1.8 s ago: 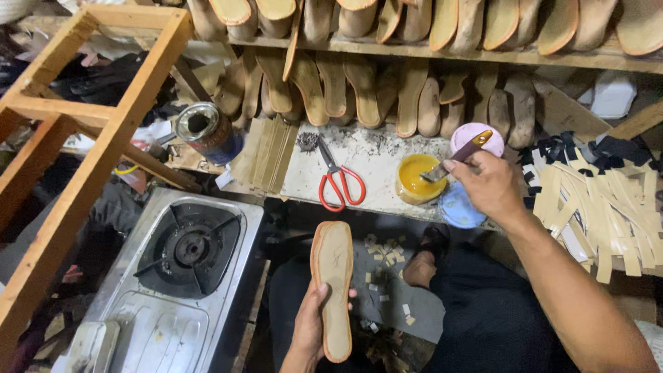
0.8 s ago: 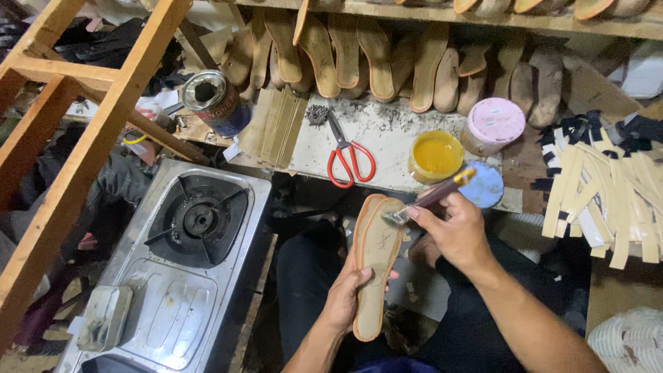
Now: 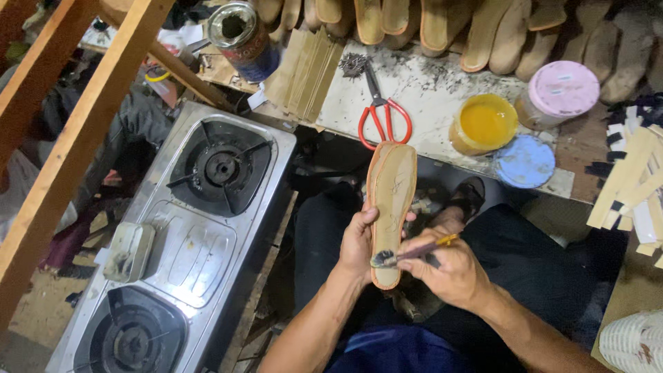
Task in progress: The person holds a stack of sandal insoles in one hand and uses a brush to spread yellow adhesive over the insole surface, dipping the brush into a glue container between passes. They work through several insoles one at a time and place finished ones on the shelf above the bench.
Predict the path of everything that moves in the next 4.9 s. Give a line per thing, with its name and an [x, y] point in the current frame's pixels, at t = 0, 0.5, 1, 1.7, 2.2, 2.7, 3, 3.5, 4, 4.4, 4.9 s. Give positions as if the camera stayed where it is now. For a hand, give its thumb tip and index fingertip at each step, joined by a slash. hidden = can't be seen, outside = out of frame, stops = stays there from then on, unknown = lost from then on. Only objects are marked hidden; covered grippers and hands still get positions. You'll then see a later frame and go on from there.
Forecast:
glue brush with maroon and yellow handle: [416, 251] [538, 163] [539, 112] [479, 190] [422, 281] [462, 208] [485, 234] [444, 256] [438, 259] [464, 252] [507, 232]
tan insole with orange rim: [391, 214] [374, 218] [381, 231] [402, 236] [388, 213] [406, 228] [385, 210] [401, 210] [399, 210] [441, 201] [559, 176]
tan insole with orange rim: [373, 192] [353, 191] [365, 198] [387, 203] [364, 189] [387, 194] [360, 183] [366, 193] [363, 193] [354, 199] [337, 202]
left hand: [372, 210]/[393, 189] [354, 216]/[371, 189] [363, 227]/[378, 196] [384, 233]/[395, 195] [370, 207]/[378, 180] [391, 225]/[397, 185] [367, 213]/[368, 175] [385, 218]/[385, 183] [381, 218]/[382, 185] [356, 209]/[358, 178] [336, 207]/[341, 181]
right hand: [400, 266]/[404, 254] [498, 177]/[504, 170] [517, 122]/[529, 119] [457, 195]/[456, 190] [411, 289]/[412, 276] [442, 215]/[449, 202] [463, 240]/[460, 224] [426, 276]/[441, 237] [422, 275]/[430, 242] [462, 272]/[452, 238] [543, 247]/[512, 225]

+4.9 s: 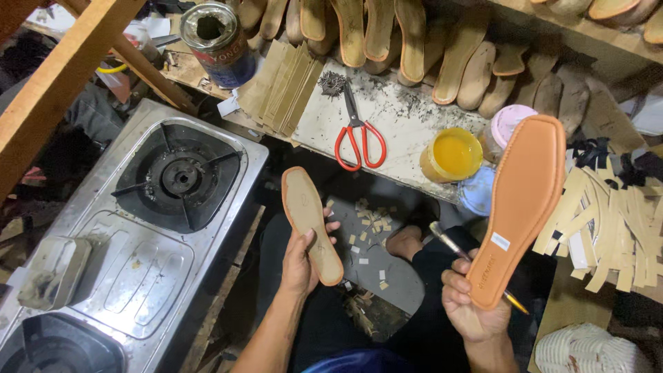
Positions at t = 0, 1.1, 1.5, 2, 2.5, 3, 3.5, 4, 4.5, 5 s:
glue brush with maroon and yellow handle: [471, 261] [607, 123] [593, 142] [510, 155] [507, 157] [457, 212] [399, 271] [384, 328] [501, 153] [485, 158]
tan insole with orange rim: [516, 212] [574, 99] [566, 113] stops
tan insole with orange rim: [311, 225] [329, 232] [331, 239] [357, 260] [356, 269] [388, 277] [372, 259] [354, 246] [347, 261] [359, 263]
left hand: [310, 231]/[315, 203] [328, 233]/[333, 213] [325, 232]/[332, 217] [352, 256]/[352, 224] [358, 270]/[357, 227] [386, 288]/[394, 223] [337, 238]/[374, 221] [334, 234]/[344, 202] [331, 248]/[343, 215] [346, 248]/[360, 214]
right hand: [502, 277]/[476, 255] [590, 125]/[612, 107] [597, 144]/[612, 125] [498, 164]/[499, 160] [494, 164]/[492, 164] [433, 218]/[441, 211] [385, 284]/[386, 274] [380, 338]/[379, 325] [485, 159]/[489, 157] [473, 164]/[478, 162]

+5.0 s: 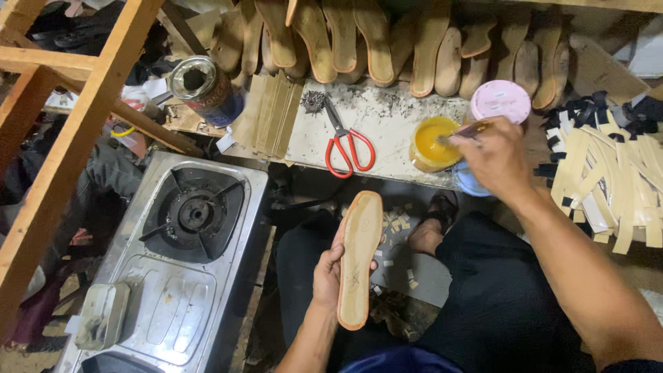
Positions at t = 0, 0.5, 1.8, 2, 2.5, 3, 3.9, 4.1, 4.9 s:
glue brush with maroon and yellow handle: [464, 133] [470, 165] [421, 227] [410, 249] [403, 283] [394, 313] [426, 254] [457, 227] [436, 256]
tan insole with orange rim: [358, 259] [358, 262] [373, 257] [373, 246] [356, 224] [346, 216] [374, 251] [377, 255] [389, 220]
left hand: [340, 247]/[353, 212] [340, 248]/[355, 211] [354, 246]/[372, 210] [352, 234]/[369, 200] [334, 211]/[358, 199] [322, 208]/[339, 190] [353, 241]/[373, 218] [354, 247]/[376, 224] [370, 225]/[375, 197]
right hand: [454, 141]/[459, 138] [456, 179]/[457, 176] [408, 244]/[407, 239] [397, 261]/[401, 250] [387, 293]/[383, 275] [377, 309]/[379, 294] [410, 255]/[415, 240] [434, 224]/[442, 211] [428, 278]/[441, 234]

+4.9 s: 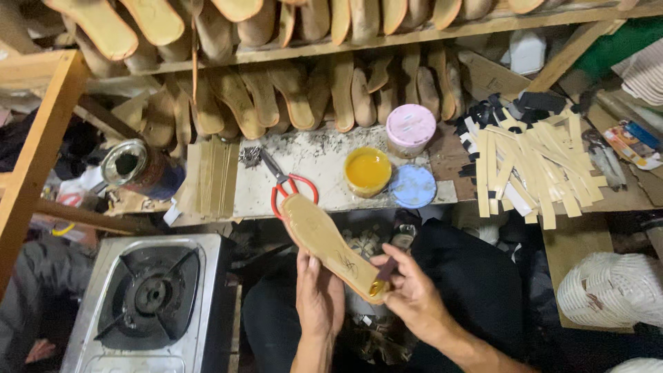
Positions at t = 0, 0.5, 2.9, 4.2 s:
glue brush with maroon and yellow handle: [385, 271] [497, 122] hidden [438, 272]
tan insole with orange rim: [331, 249] [458, 99] hidden [464, 70]
stack of orange insoles: hidden hidden [544, 321] [401, 260]
left hand: [310, 259]/[314, 230] [276, 292]/[291, 304] [414, 344]/[423, 322] [334, 256]/[329, 235]
right hand: [382, 295]/[385, 249] [475, 141]/[507, 110] outside/[615, 354] [418, 303]/[432, 259]

